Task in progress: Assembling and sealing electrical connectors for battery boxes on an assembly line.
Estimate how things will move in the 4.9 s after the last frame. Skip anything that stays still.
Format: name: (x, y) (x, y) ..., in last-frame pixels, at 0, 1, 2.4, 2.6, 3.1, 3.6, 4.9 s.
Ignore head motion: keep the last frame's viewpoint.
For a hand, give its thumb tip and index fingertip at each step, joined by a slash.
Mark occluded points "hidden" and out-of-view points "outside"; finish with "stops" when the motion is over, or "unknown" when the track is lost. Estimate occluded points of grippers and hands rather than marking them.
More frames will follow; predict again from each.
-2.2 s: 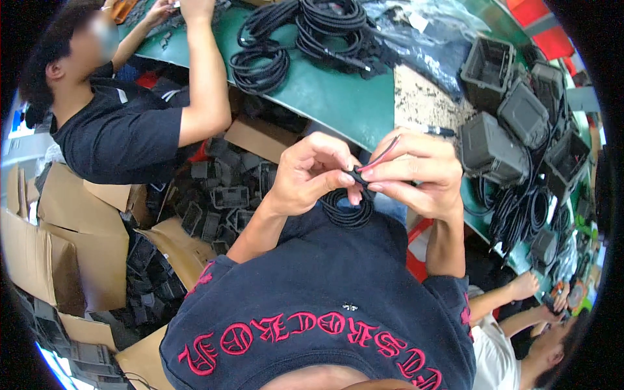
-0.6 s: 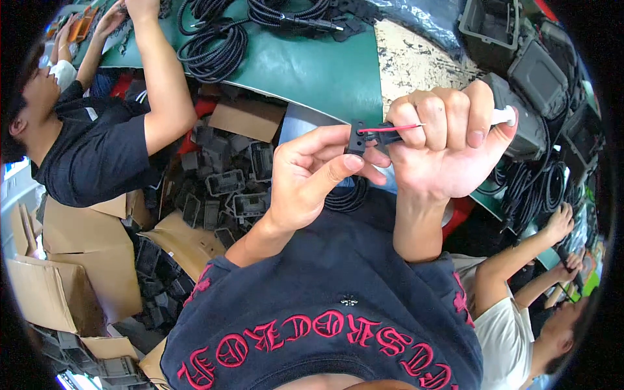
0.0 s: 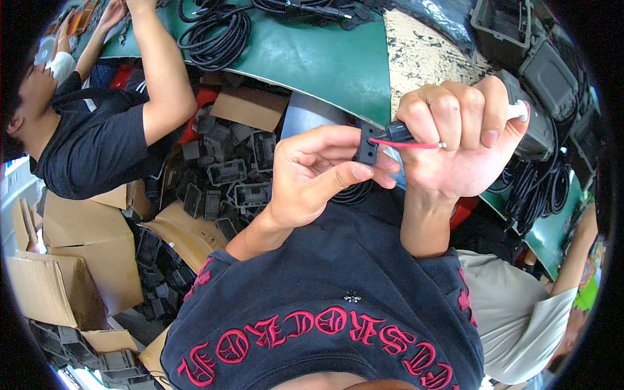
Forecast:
coiled black cable with connector: (351, 189) (346, 181) (315, 190) (341, 177) (318, 181) (311, 203) (294, 169)
sealant syringe: (450, 122) (481, 168) (426, 75) stops
gray plastic battery box: hidden hidden hidden hidden (251, 195) (237, 175) (253, 184)
left hand: (362, 169)/(377, 143) (358, 134)/(341, 124) (288, 111)/(293, 106) (256, 164)/(253, 159) (242, 192)/(235, 192) (207, 175)/(222, 178) (225, 170)/(242, 172)
right hand: (528, 106)/(494, 145) (468, 185)/(456, 128) (358, 120)/(355, 105) (429, 106)/(438, 93) (354, 133)/(350, 113) (261, 192)/(248, 178) (259, 179)/(256, 164)

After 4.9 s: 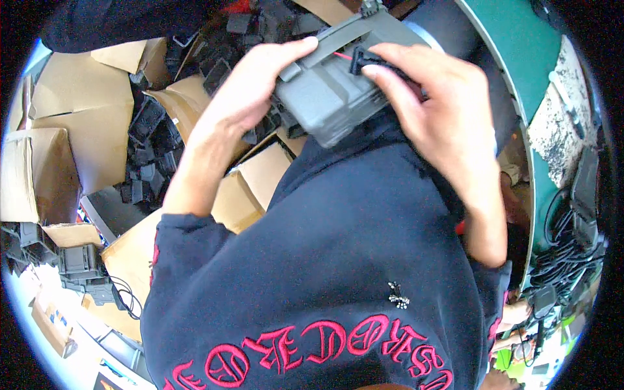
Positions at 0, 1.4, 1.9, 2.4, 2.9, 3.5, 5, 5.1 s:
coiled black cable with connector: (414, 90) (452, 155) (561, 279) (576, 297) (567, 299) (573, 277) hidden hidden
coiled black cable with connector: hidden hidden hidden hidden hidden hidden (490, 198) (503, 190)
right hand: (376, 74)/(380, 54) (459, 199)/(463, 181) (567, 261)/(567, 274) unknown

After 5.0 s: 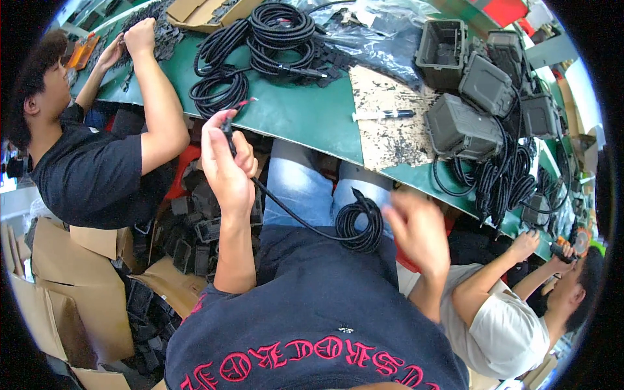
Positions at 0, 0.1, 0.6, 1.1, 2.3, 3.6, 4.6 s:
coiled black cable with connector: (358, 224) (360, 213) (354, 199) (353, 196) (359, 196) (360, 198) (359, 202)
small black rubber gasket: hidden hidden hidden (345, 73) (339, 158) (345, 154) (342, 175)
left hand: (212, 127)/(235, 112) (241, 131)/(254, 123) (219, 155)/(232, 157) (295, 155)/(308, 159) (326, 159)/(334, 172) (325, 159)/(334, 174) (324, 163)/(329, 176)
right hand: (391, 208)/(393, 204) (381, 128)/(378, 127) (351, 55)/(352, 52) (362, 62)/(355, 66) (343, 162)/(339, 147) (342, 174)/(343, 139) (346, 174)/(345, 155)

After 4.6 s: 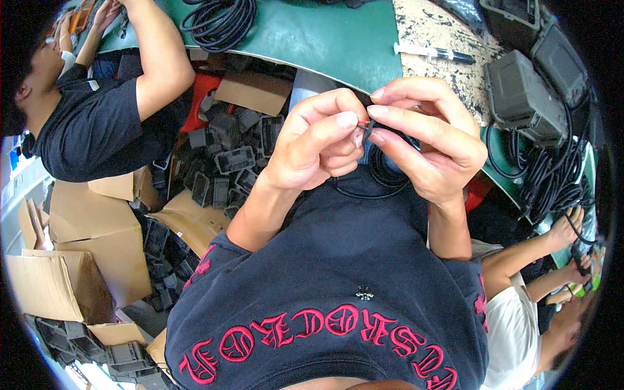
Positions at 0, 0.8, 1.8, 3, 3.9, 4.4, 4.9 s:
sealant syringe: (434, 53) (434, 53) (434, 53) (483, 74) (451, 126) (454, 133) (454, 188)
coiled black cable with connector: (388, 168) (384, 167) (392, 163) (389, 163) (373, 181) (384, 177) (387, 172)
small black rubber gasket: (368, 131) (366, 131) (366, 131) (353, 108) (373, 144) (379, 140) (391, 136)
left hand: (344, 111)/(351, 127) (354, 116)/(358, 117) (361, 143)/(357, 115) (352, 121)/(372, 109) (363, 159)/(391, 149) (381, 168)/(385, 147) (382, 151)/(383, 119)
right hand: (374, 129)/(375, 104) (371, 140)/(363, 117) (388, 130)/(377, 109) (516, 79)/(487, 73) (529, 111)/(491, 151) (533, 122)/(494, 163) (518, 273)/(461, 236)

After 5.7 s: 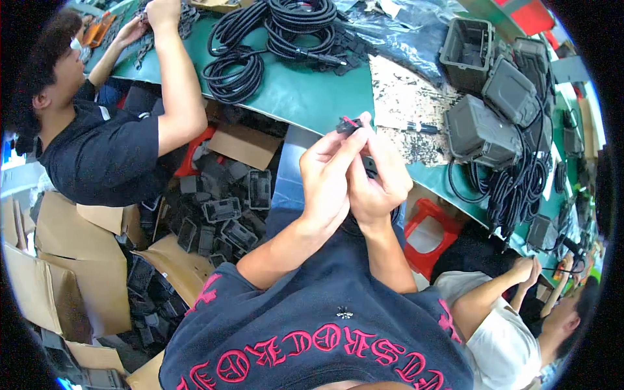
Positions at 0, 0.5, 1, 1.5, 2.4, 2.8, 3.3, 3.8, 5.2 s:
coiled black cable with connector: (366, 214) (378, 213) (393, 214) (400, 210) (393, 198) (389, 203) (419, 204) (403, 207) (376, 218)
gray plastic battery box: hidden hidden outside outside outside (444, 1) (421, 29) (350, 108) (356, 113)
left hand: (357, 135)/(365, 124) (349, 136)/(349, 131) (326, 152)/(343, 143) (354, 136)/(355, 148) outside outside (392, 6)/(381, 24) (323, 40)/(327, 48) (313, 91)/(323, 109)
right hand: (352, 150)/(366, 128) (368, 159)/(366, 141) (372, 167)/(358, 157) (389, 167)/(404, 152) (421, 146)/(426, 134) (422, 148)/(428, 136) (441, 151)/(452, 137) (416, 131)/(415, 117) (352, 127)/(362, 117)

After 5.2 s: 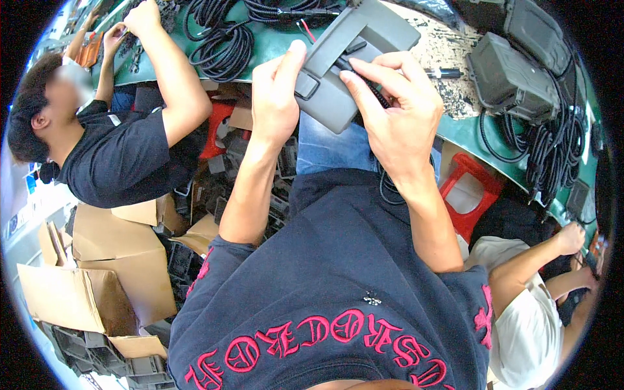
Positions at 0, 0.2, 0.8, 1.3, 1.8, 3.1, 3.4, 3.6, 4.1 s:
coiled black cable with connector: (392, 185) (388, 175) (402, 164) (419, 187) hidden hidden hidden hidden hidden
gray plastic battery box: (351, 63) (338, 56) (323, 18) hidden hidden hidden hidden hidden hidden
left hand: (295, 49)/(316, 67) (292, 49)/(306, 70) (226, 16)/(246, 9) unknown
right hand: (349, 80)/(358, 67) (340, 66)/(343, 59) (370, 187)/(386, 173) (404, 199)/(434, 176) (580, 164)/(601, 179) unknown

